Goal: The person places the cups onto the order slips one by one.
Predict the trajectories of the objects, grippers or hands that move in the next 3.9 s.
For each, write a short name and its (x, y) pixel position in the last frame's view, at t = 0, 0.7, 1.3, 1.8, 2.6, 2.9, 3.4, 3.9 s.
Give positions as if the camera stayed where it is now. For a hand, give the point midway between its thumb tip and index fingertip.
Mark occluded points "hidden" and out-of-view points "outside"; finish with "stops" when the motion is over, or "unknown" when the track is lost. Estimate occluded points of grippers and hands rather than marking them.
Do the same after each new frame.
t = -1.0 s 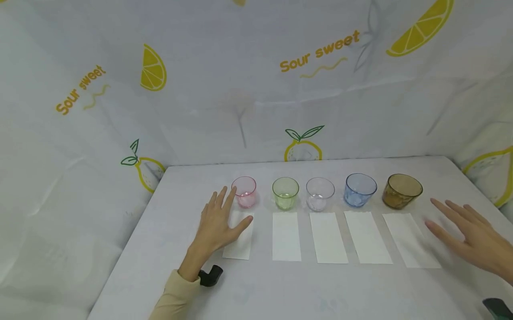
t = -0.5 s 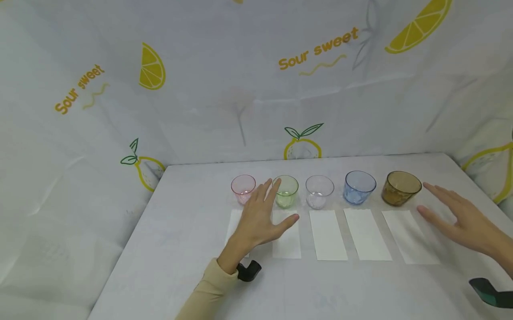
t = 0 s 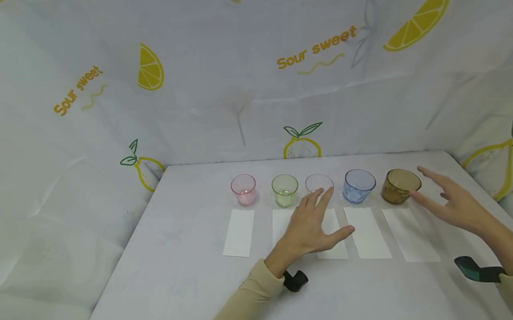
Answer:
brown glass cup: (401, 186) (401, 186) (401, 186) (400, 186) (403, 185) (406, 187) (411, 199) (416, 210)
left hand: (349, 208) (408, 224) (411, 234) stops
right hand: (423, 180) (416, 174) (409, 177) (407, 179) (410, 179) (414, 181) (420, 193) (424, 204)

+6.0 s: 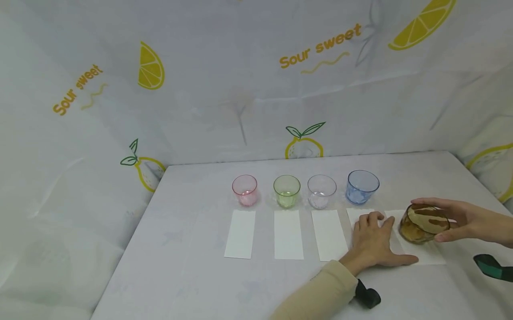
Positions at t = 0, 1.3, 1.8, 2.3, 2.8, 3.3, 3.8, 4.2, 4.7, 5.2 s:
left hand: (415, 240) (413, 229) (390, 225) (377, 227) (372, 230) (372, 233) stops
right hand: (429, 216) (432, 207) (423, 187) (393, 177) (370, 177) (367, 181) (366, 182) stops

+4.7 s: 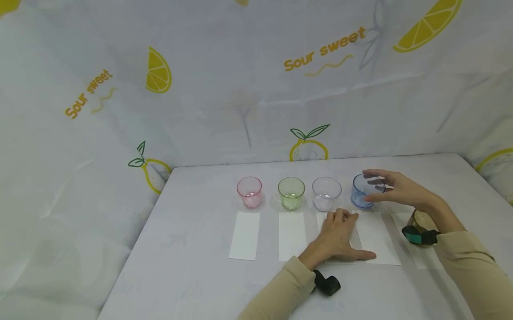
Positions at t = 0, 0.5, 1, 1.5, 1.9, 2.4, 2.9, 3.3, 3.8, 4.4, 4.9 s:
blue glass cup: (368, 191) (369, 192) (371, 192) (373, 197) (377, 206) (381, 213) (381, 218) stops

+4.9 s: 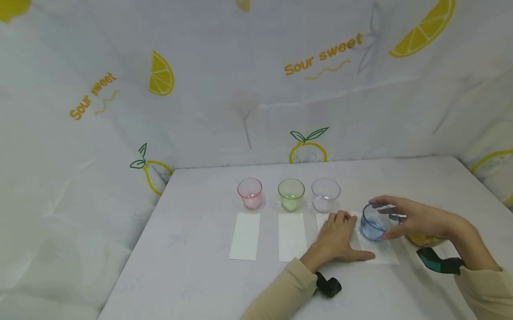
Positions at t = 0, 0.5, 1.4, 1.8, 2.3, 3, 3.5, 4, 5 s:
left hand: (372, 238) (373, 234) (347, 225) (338, 227) (334, 229) (332, 234) stops
right hand: (382, 219) (383, 211) (349, 190) (334, 190) (330, 189) stops

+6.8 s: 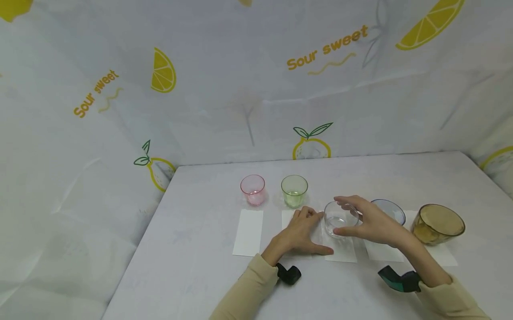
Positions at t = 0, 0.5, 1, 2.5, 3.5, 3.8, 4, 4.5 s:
left hand: (335, 233) (335, 233) (335, 233) (311, 222) (290, 222) (292, 224) (294, 226) (293, 228)
right hand: (341, 217) (339, 218) (338, 216) (316, 187) (291, 181) (291, 182) (294, 181) (297, 184)

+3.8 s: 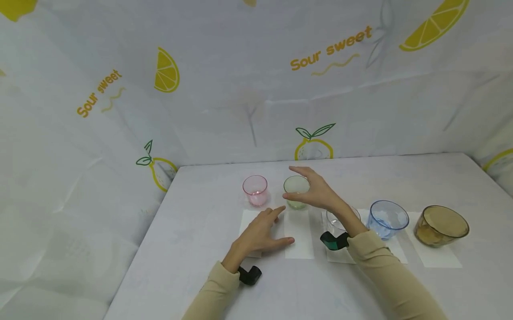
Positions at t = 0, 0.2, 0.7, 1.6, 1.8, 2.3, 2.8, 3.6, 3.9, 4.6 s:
green glass cup: (297, 191) (297, 191) (298, 192) (297, 192) (297, 192) (297, 190) (299, 190) (297, 194) (296, 197) (295, 211)
left hand: (295, 225) (296, 227) (296, 229) (297, 233) stops
right hand: (293, 182) (296, 182) (300, 185) (299, 187) (299, 186) (300, 185) (300, 184) (298, 191) (297, 194) (296, 210)

